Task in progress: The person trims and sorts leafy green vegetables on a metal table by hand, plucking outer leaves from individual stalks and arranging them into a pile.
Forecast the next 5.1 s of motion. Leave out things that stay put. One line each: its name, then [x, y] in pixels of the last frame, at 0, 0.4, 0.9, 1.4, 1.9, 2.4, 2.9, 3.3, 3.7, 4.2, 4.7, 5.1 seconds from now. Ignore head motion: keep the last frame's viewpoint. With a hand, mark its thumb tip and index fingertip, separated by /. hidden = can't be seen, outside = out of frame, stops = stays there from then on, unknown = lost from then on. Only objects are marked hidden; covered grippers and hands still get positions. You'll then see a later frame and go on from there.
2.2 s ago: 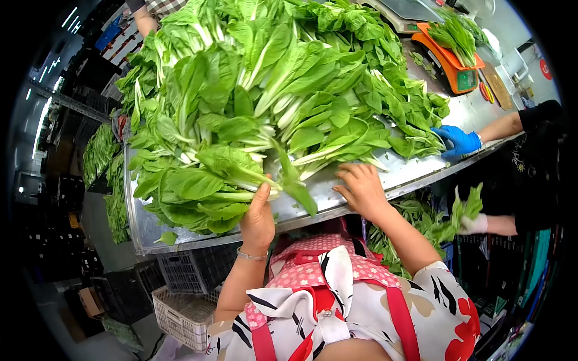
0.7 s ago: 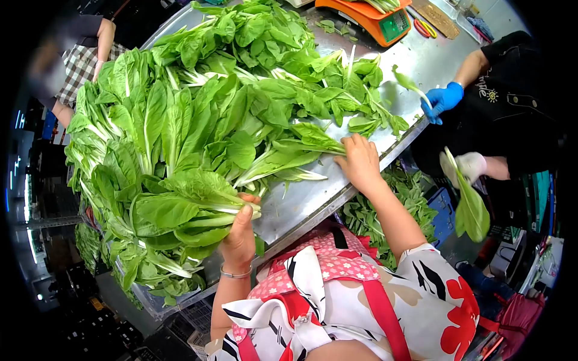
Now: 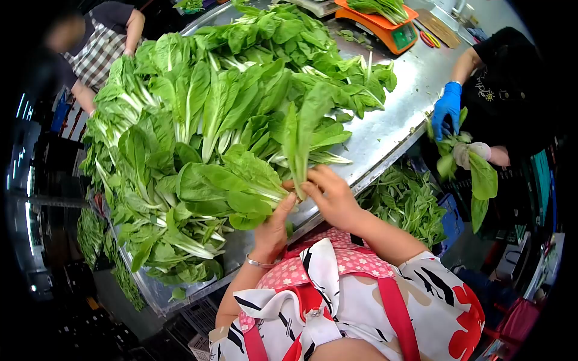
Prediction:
bunch of leafy greens: [233, 188] [231, 191] [159, 213] [191, 105] [197, 103] [202, 106] [218, 136] [217, 175] [259, 158] [260, 154] [264, 145] [273, 151]
bok choy stalk: [303, 135] [262, 163] hidden hidden hidden hidden hidden hidden hidden hidden hidden hidden
bok choy stalk: hidden hidden hidden hidden hidden hidden hidden [347, 101] [361, 91] [276, 130] [278, 123] hidden
left hand: [294, 198]/[287, 182] [283, 199]/[275, 186] [206, 200]/[202, 186] [219, 131]/[207, 117] [230, 128]/[217, 115] [241, 134]/[232, 118] [243, 154]/[249, 145] [259, 187]/[260, 173] [305, 175]/[304, 165] [302, 174]/[299, 161] [303, 169]/[297, 155] [309, 176]/[304, 162]
right hand: [305, 189]/[302, 177] [293, 191]/[295, 182] [390, 178]/[380, 178] [254, 129]/[268, 105] [251, 108]/[258, 104] [260, 95]/[266, 83] [354, 84]/[361, 72] [346, 133]/[358, 131] [363, 138]/[358, 137] [337, 165]/[343, 164] [367, 150]/[360, 149] [325, 178]/[324, 164]

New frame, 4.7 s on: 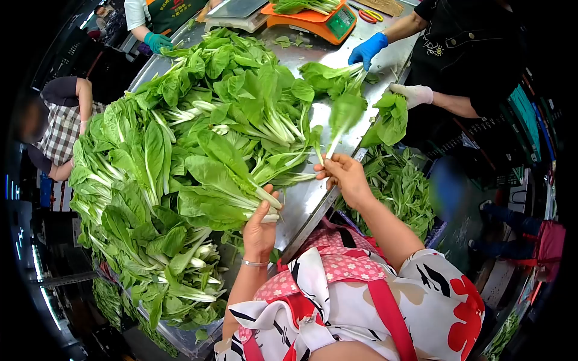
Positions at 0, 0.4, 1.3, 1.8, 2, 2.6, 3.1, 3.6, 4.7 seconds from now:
bunch of leafy greens: [224, 190] [228, 196] [189, 196] [204, 186] [211, 200] [213, 181] [213, 170] [243, 179] [280, 184]
bok choy stalk: [269, 110] [269, 110] [286, 85] [279, 110] [232, 150] [235, 153] [232, 143] hidden hidden
left hand: [266, 202]/[259, 187] [274, 206]/[268, 191] [234, 207]/[237, 189] [255, 197]/[250, 181] [262, 198]/[260, 183] [262, 202]/[264, 188] [263, 196]/[264, 185] [283, 203]/[276, 194] [292, 213]/[290, 201]
right hand: [325, 162]/[319, 161] [288, 205]/[283, 192] [299, 139]/[298, 135] [294, 167]/[287, 160] [279, 187]/[278, 165] [276, 205]/[279, 188] [342, 182]/[343, 184] [286, 195]/[288, 178] [303, 206]/[296, 191]

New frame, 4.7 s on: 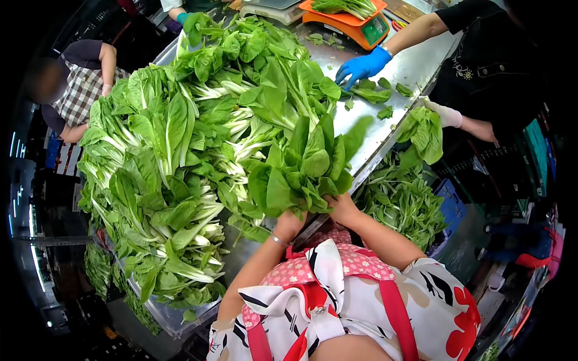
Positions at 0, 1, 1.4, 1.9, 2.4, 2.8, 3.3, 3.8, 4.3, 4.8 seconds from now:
bunch of leafy greens: [303, 171] [332, 21] [341, 47] [371, 80] stops
bunch of leafy greens: hidden [287, 92] [287, 92] [284, 97] [275, 127] [272, 144] [254, 153] [279, 140] [236, 157] [237, 166]
green leaf: hidden hidden hidden hidden hidden [221, 145] [214, 161] [360, 208] hidden hidden
left hand: [304, 205]/[304, 193] [292, 186]/[280, 169] [295, 177]/[290, 165] [294, 192]/[292, 181] [297, 166]/[289, 158] [298, 182]/[297, 168] [290, 180]/[289, 171] [290, 188]/[288, 177] [291, 182]/[288, 176] [291, 180]/[285, 170]
right hand: [318, 199]/[313, 182] [343, 40]/[348, 29] [343, 63]/[364, 38] [303, 130]/[311, 118] [305, 161]/[302, 156] [306, 182]/[298, 171] [307, 187]/[306, 184] [311, 199]/[311, 194] [329, 144]/[332, 140] [319, 146]/[315, 149]

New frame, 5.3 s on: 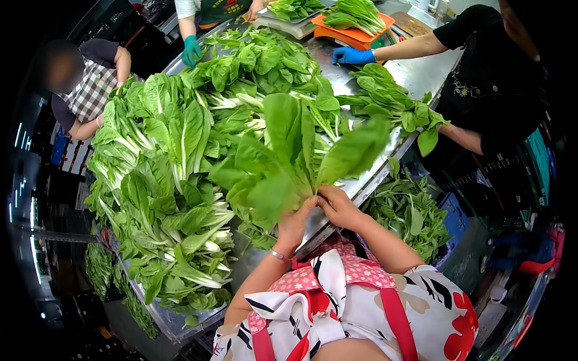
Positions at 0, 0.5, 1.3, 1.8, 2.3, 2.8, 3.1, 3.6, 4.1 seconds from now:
bunch of leafy greens: [271, 171] [261, 164] [267, 178] [271, 164] [249, 165] [251, 195] [247, 191] [213, 202] [192, 230]
bok choy stalk: [303, 149] [274, 147] hidden hidden hidden hidden hidden hidden hidden
green leaf with white stem: hidden hidden [366, 188] [424, 235] hidden hidden hidden hidden hidden
green leaf with white stem: hidden hidden hidden hidden hidden [391, 179] [413, 210] hidden hidden
left hand: [315, 198]/[314, 194] [300, 194]/[293, 186] [302, 211]/[305, 202] [305, 196]/[307, 196] [303, 199]/[297, 194] [299, 207]/[294, 200] [294, 207]/[288, 201] [283, 209]/[269, 203] [259, 223]/[247, 219]
right hand: [316, 202]/[314, 192] [313, 202]/[311, 187] [325, 201]/[318, 196] [416, 220]/[404, 220] [301, 217]/[301, 205] [334, 215]/[335, 212] [384, 229]/[385, 232] [389, 226]/[400, 210] [296, 188]/[277, 154]

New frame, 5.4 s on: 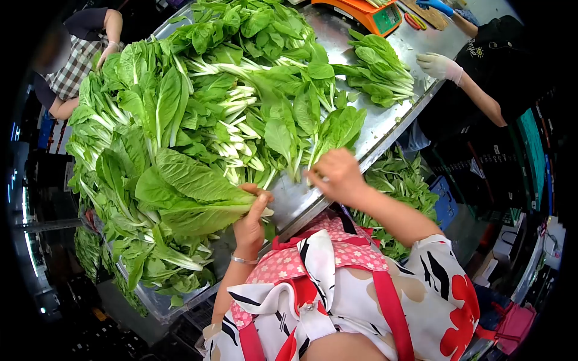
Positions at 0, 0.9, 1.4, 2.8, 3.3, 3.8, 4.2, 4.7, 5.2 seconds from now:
bunch of leafy greens: [194, 194] [206, 188] [224, 177] [229, 180] [248, 172] [242, 175] [233, 175] [196, 192] [213, 185]
bok choy stalk: [284, 126] [306, 134] [252, 168] hidden hidden hidden hidden hidden hidden
bok choy stalk: [334, 137] [340, 141] [340, 141] [288, 140] [267, 157] [262, 154] [244, 161] hidden hidden
bok choy stalk: hidden hidden hidden hidden hidden hidden hidden [289, 134] [303, 133]
left hand: [264, 197]/[255, 187] [274, 198]/[264, 185] [282, 194]/[275, 183] [283, 193]/[282, 180] [287, 193]/[282, 180] [289, 195]/[286, 187] [285, 200]/[279, 190] [242, 201]/[241, 185] [263, 198]/[261, 184]
right hand: [308, 176]/[319, 172] [310, 177]/[310, 166] [293, 202]/[288, 182] [298, 196]/[303, 182] [297, 199]/[304, 188] [303, 198]/[302, 192] [299, 197]/[297, 191] [298, 179]/[300, 188] [298, 184]/[294, 181]

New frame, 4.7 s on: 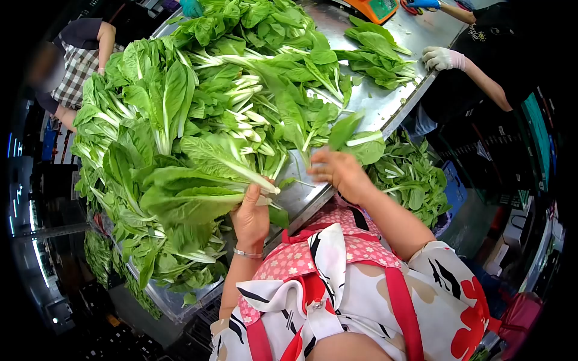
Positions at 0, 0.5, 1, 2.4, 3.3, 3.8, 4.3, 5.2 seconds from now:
bunch of leafy greens: [206, 180] [223, 173] [243, 159] [234, 150] [229, 146] [224, 151] [244, 148] [375, 53]
bok choy stalk: [298, 117] [312, 115] [253, 149] hidden hidden hidden hidden hidden
bok choy stalk: hidden hidden [291, 84] [318, 74] [239, 122] hidden hidden hidden
left hand: [253, 187]/[251, 172] [275, 183]/[272, 170] [291, 181]/[286, 170] [279, 166]/[279, 154] [283, 165]/[276, 152] [279, 167]/[272, 155] [288, 173]/[282, 161] [309, 176]/[300, 160]
right hand: [310, 162]/[313, 173] [310, 167]/[306, 165] [307, 181]/[312, 176] [340, 112]/[339, 113] [319, 148]/[316, 154] [299, 175]/[301, 167] [277, 192]/[286, 135] [393, 69]/[401, 40]

